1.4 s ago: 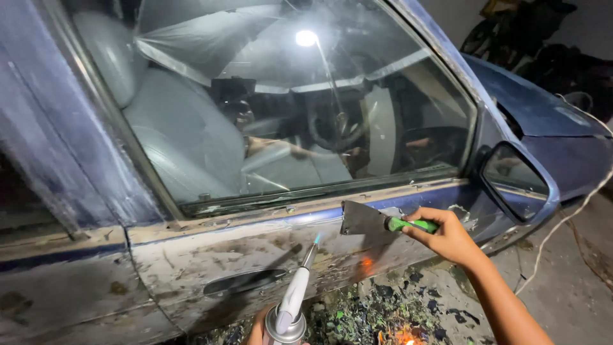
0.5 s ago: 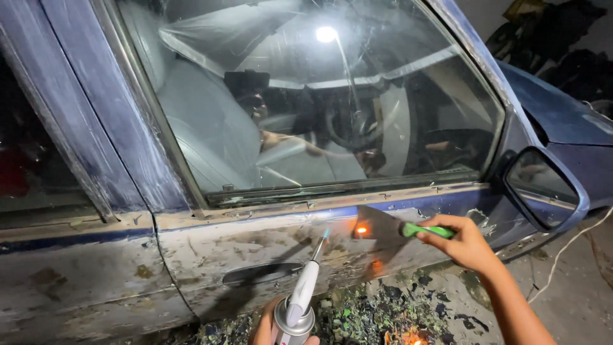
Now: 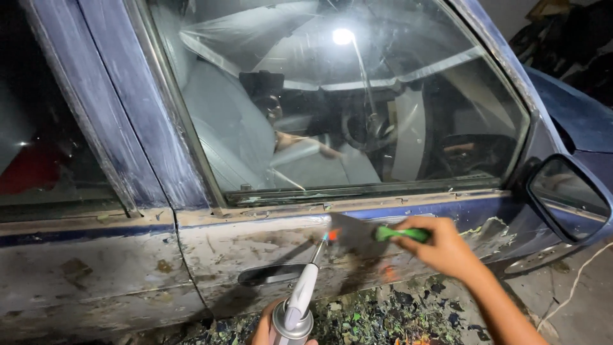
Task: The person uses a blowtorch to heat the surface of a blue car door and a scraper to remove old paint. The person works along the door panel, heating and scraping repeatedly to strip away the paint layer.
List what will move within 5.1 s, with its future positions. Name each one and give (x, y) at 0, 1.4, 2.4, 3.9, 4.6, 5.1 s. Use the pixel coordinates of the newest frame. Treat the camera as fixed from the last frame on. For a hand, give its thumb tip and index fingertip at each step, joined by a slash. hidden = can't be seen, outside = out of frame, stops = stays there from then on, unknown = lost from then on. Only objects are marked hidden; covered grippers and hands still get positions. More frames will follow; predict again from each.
green-handled metal scraper: (374, 232) (384, 223) (401, 244) (387, 236) (388, 238) (370, 244)
left hand: (292, 315)/(286, 301) (309, 323)/(288, 295) (284, 316)/(288, 308) (290, 323)/(284, 303) (286, 325)/(284, 307) (299, 334)/(285, 303)
right hand: (399, 243)/(390, 236) (402, 230)/(403, 232) (420, 255)/(418, 250) (405, 250)/(402, 245) (409, 247)/(407, 244) (391, 256)/(388, 247)

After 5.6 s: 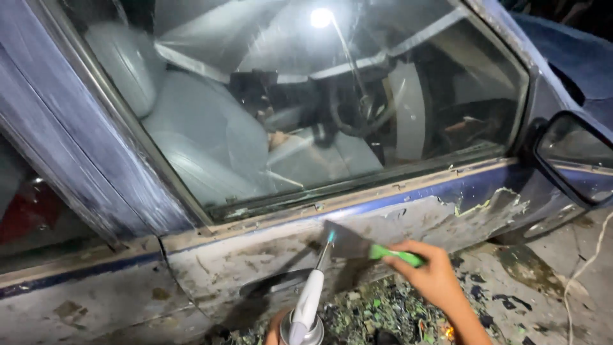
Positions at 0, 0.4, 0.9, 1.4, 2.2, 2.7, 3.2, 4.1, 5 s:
gas canister blowtorch: (305, 308) (314, 303) (310, 297) (316, 291) (317, 297) (314, 299) (316, 298) (304, 298) (309, 292)
green-handled metal scraper: (369, 249) (404, 229) (394, 227) (406, 219) (401, 216) (402, 216) (411, 216) (387, 228) (355, 229)
left hand: (310, 282)/(310, 277) (314, 323)/(302, 301) (307, 314)/(299, 297) (307, 307)/(301, 292) (316, 304)/(311, 307) (299, 338)/(292, 339) (297, 323)/(292, 327) (289, 316)/(288, 320) (297, 301)/(301, 293)
right hand: (396, 255)/(394, 246) (428, 242)/(423, 231) (418, 240)/(413, 233) (429, 231)/(423, 222) (428, 222)/(429, 223) (426, 224)/(424, 220) (429, 224)/(427, 216) (408, 238)/(405, 231) (375, 237)/(373, 229)

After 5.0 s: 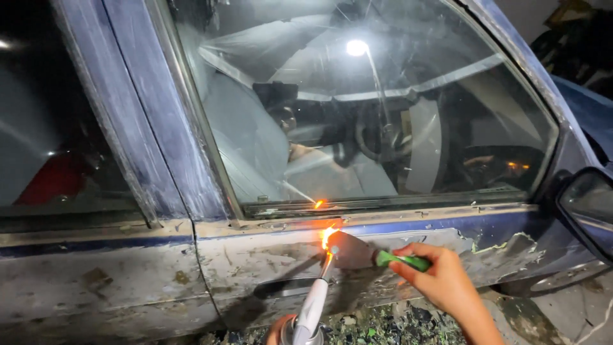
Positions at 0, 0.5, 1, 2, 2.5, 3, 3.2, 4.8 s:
gas canister blowtorch: (308, 316) (292, 321) (276, 325) (280, 331) (309, 339) (334, 328) (343, 324) hidden
green-handled metal scraper: (374, 256) (382, 255) (343, 258) (371, 260) outside (423, 304) (410, 298) (408, 290)
right hand: (393, 266)/(391, 258) (405, 264)/(405, 261) (366, 269)/(361, 262) (392, 273)/(391, 263) outside (429, 331)/(432, 316) (414, 324)/(414, 311) (409, 316)/(409, 305)

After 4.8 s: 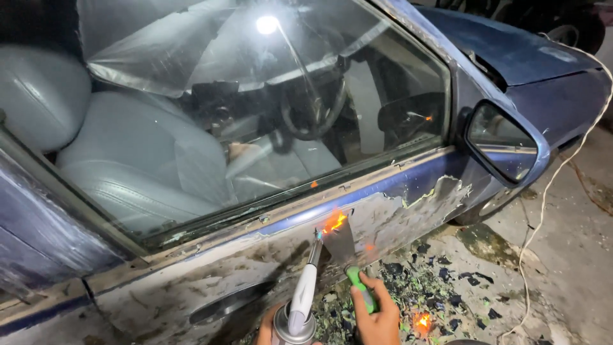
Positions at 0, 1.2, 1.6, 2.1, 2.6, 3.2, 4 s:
gas canister blowtorch: hidden (298, 303) (293, 306) (295, 306) (292, 311) (297, 310) (313, 297)
green-handled metal scraper: (350, 266) (347, 259) (346, 273) (340, 269) (335, 265) (349, 260) (355, 255)
right hand: (354, 292)/(354, 281) (351, 287)/(352, 278) (351, 294)/(351, 284) (346, 295)/(347, 287) (342, 296)/(343, 287) (356, 290)/(355, 279) (359, 284)/(357, 276)

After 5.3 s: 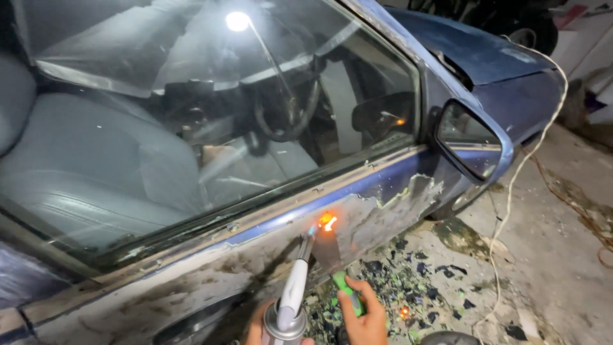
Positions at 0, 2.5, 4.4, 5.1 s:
left hand: (273, 315)/(277, 304) outside/(267, 311) unknown

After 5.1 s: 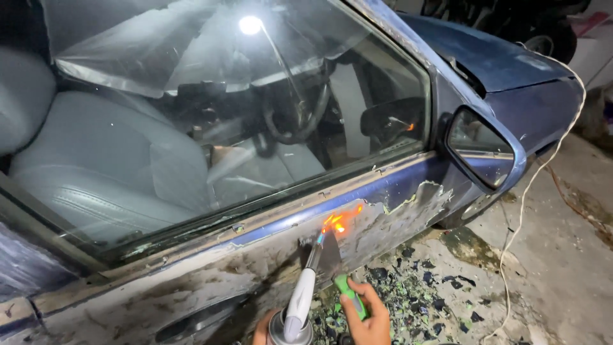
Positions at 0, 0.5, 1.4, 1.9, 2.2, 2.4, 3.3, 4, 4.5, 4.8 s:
gas canister blowtorch: (297, 308) (299, 309) (302, 307) (306, 310) (304, 311) (300, 306) hidden (315, 289) (321, 279) (316, 283)
green-handled metal scraper: (338, 274) (341, 271) (355, 258) (354, 259) (351, 264) (352, 255) (378, 246) (365, 246) (363, 237) (361, 247)
left hand: (289, 322)/(293, 310) (282, 326)/(283, 312) outside/(291, 309) outside/(292, 311) (312, 343)/(290, 307) outside/(290, 309) unknown
right hand: (344, 296)/(344, 286) (346, 291)/(347, 282) (357, 281)/(359, 272) (352, 283)/(355, 275) (353, 283)/(355, 274) (353, 279)/(355, 272) (387, 265)/(386, 256) (372, 266)/(370, 268) (373, 258)/(369, 255) (369, 263)/(367, 268)

